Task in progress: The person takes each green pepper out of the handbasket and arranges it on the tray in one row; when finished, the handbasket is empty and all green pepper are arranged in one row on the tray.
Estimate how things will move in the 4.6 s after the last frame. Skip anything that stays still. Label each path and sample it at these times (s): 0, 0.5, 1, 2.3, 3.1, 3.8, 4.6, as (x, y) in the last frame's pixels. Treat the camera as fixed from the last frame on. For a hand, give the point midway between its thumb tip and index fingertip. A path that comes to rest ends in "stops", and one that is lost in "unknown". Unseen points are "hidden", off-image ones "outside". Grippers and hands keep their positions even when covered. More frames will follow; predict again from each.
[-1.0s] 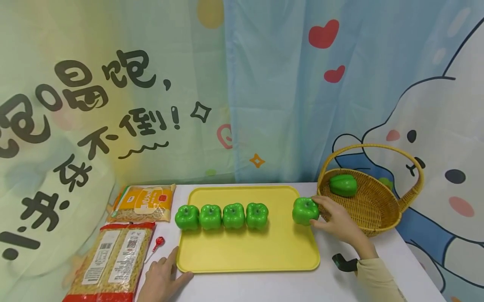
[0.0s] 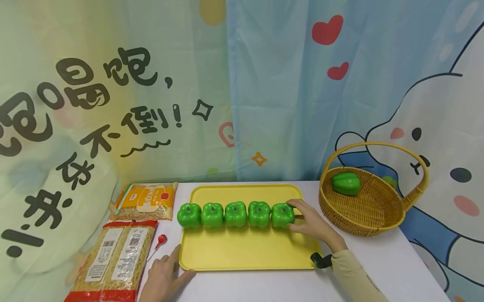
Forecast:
right hand: (291, 211) (290, 211) (290, 211) (342, 187) (353, 168) (348, 177) (351, 181)

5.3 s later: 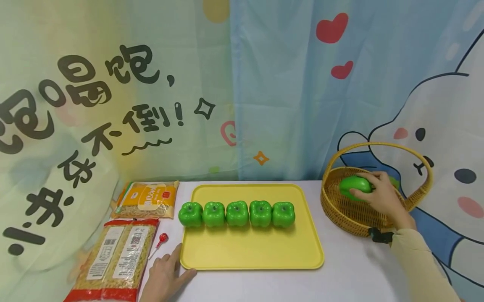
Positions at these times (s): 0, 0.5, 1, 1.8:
green bell pepper: (355, 188) (328, 203) (310, 213) (306, 216)
right hand: (356, 181) (324, 199) (306, 211) (305, 212)

